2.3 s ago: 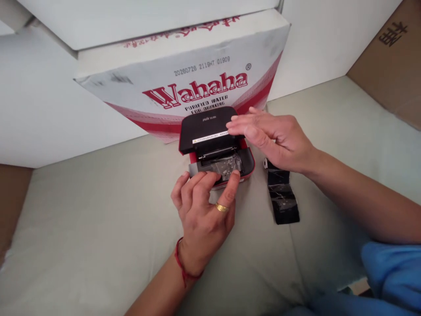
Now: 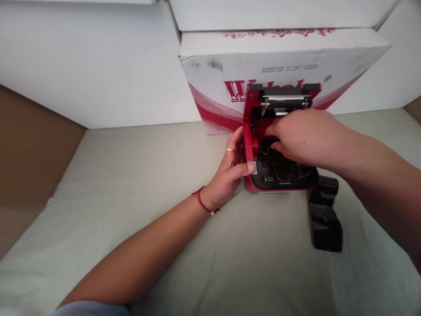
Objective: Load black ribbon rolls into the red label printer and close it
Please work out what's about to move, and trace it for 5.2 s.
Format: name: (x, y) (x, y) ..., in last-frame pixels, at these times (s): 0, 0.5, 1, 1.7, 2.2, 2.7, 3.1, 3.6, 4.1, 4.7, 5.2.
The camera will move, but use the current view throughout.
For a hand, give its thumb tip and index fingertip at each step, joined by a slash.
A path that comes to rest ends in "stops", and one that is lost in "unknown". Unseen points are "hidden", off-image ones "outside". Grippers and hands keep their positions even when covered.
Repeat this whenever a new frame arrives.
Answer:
black ribbon roll: (280, 158) (307, 163) (337, 168) (330, 200) stops
black ribbon roll: (325, 211) (325, 211) (325, 211) (309, 191) (295, 173) (278, 164) (270, 156) (272, 160) (274, 158) (279, 168) (285, 170)
left hand: (255, 164)/(247, 125) (255, 165)/(247, 127) (254, 163)/(247, 126) (254, 162)/(247, 126) (255, 163)/(246, 126) (256, 164)/(247, 126) (258, 164)/(247, 126) (264, 182)/(270, 152) (273, 193)/(310, 186) (271, 188)/(292, 185) (268, 190)/(287, 178)

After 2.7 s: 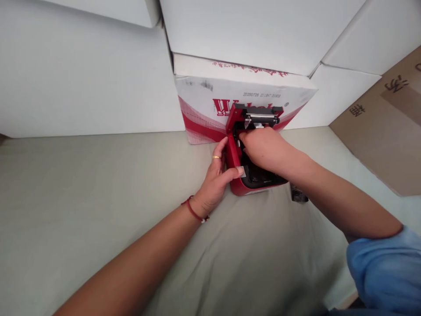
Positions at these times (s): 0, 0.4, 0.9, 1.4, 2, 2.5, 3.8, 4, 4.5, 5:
black ribbon roll: (258, 169) (253, 161) (254, 165) (257, 163) (260, 171) (267, 171) (266, 173) (266, 173) (266, 173) (257, 169)
left hand: (242, 169)/(230, 137) (244, 169)/(230, 137) (250, 183)/(255, 157) (258, 193)/(286, 181) (256, 189)/(272, 184) (255, 190)/(269, 177) (243, 172)/(230, 135) (244, 171)/(230, 134) (241, 171)/(229, 138) (241, 170)/(230, 139)
right hand: (246, 144)/(242, 150) (258, 151)/(248, 155) (268, 199)/(264, 173) (305, 126)/(283, 130) (301, 129)/(275, 141) (283, 155)/(267, 156) (280, 186)/(267, 185) (278, 185)/(265, 187) (261, 148)/(257, 159) (251, 156)/(248, 152)

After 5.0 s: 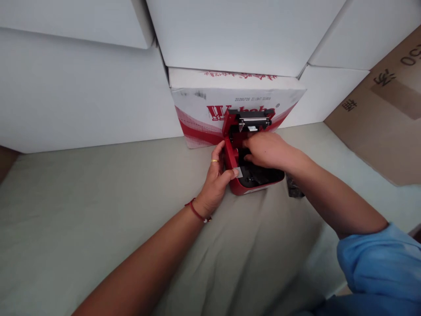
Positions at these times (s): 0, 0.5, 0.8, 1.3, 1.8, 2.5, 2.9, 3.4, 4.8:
black ribbon roll: (294, 188) (294, 188) (294, 188) (293, 171) (281, 181) (247, 161) (249, 159) (253, 161) (258, 167)
black ribbon roll: (255, 169) (316, 237) (273, 243) stops
left hand: (239, 170)/(227, 141) (238, 171)/(227, 141) (238, 171)/(226, 141) (238, 170)/(226, 140) (238, 169)/(227, 141) (250, 185)/(256, 170) (255, 189)/(263, 179) (266, 196)/(276, 183) (238, 173)/(226, 139)
right hand: (248, 156)/(245, 152) (346, 242)/(303, 226) (273, 219)/(264, 214) (292, 164)/(285, 157) (284, 162)/(273, 147) (248, 148)/(241, 149) (282, 115)/(274, 122) (274, 107)/(262, 112) (276, 199)/(262, 185)

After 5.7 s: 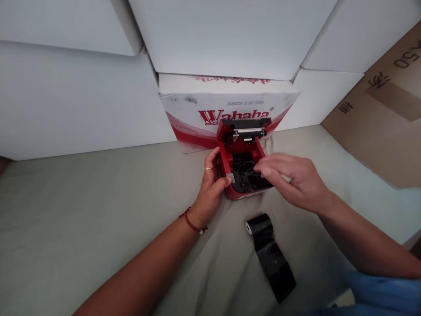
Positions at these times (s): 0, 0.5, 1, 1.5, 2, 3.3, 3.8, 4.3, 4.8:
black ribbon roll: (245, 171) (249, 169) (263, 190) (282, 218) stops
black ribbon roll: (269, 252) (269, 252) (269, 252) (268, 249) (275, 210) (248, 174) (252, 178) stops
left hand: (232, 177)/(220, 148) (232, 178)/(221, 149) (233, 176)/(221, 149) (233, 175)/(222, 149) (233, 175)/(222, 148) (248, 195)/(260, 189) (248, 197)/(261, 195) (246, 196)/(261, 193) (231, 187)/(233, 166)
right hand: (261, 172)/(251, 177) (247, 161)/(239, 157) unknown

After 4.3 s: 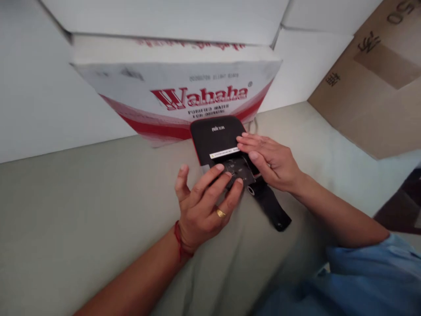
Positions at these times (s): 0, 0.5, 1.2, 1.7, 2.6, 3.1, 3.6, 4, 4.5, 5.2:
black ribbon roll: (268, 204) (268, 204) (268, 204) (268, 204) (268, 204) (267, 203) (242, 178) (223, 159) (225, 159) (229, 160)
black ribbon roll: (236, 171) (231, 172) (231, 172) (231, 172) (298, 176) (291, 199) stops
left hand: (227, 189)/(242, 185) (207, 183)/(203, 159) (201, 167)/(179, 132) (205, 170)/(194, 141) (206, 169)/(194, 141) (204, 169)/(194, 142) (205, 169)/(195, 143) (219, 189)/(220, 166) (228, 190)/(240, 182) (226, 191)/(242, 189)
right hand: (249, 154)/(230, 150) (245, 156)/(230, 151) (248, 185)/(232, 181) (230, 140)/(222, 146) (289, 161)/(279, 156) (260, 189)/(246, 187) (258, 163)/(242, 159) (222, 142)/(220, 142) (231, 121)/(229, 130) (261, 90)/(235, 113)

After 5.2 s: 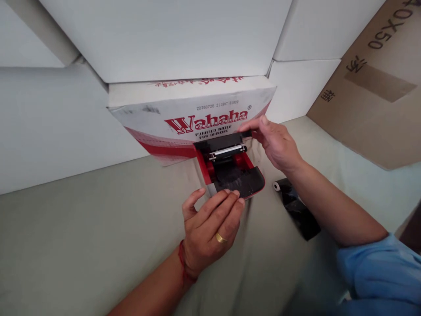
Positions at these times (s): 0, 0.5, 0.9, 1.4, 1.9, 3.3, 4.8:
black ribbon roll: (234, 177) (236, 182) (231, 187) (231, 187) (231, 187) (279, 250) (257, 266)
black ribbon roll: (296, 207) (296, 207) (296, 207) (296, 207) (296, 207) (296, 207) (233, 174)
left hand: (231, 207)/(247, 206) (227, 210)/(242, 199) (210, 187)/(201, 157) (213, 189)/(189, 152) (211, 187)/(200, 160) (211, 186)/(201, 160) (213, 183)/(202, 158)
right hand: (260, 115)/(238, 133) (253, 168)/(236, 169) (256, 167)/(238, 168) (252, 196)/(239, 195) (227, 152)/(233, 165) (271, 219)/(266, 209) (231, 156)/(227, 150)

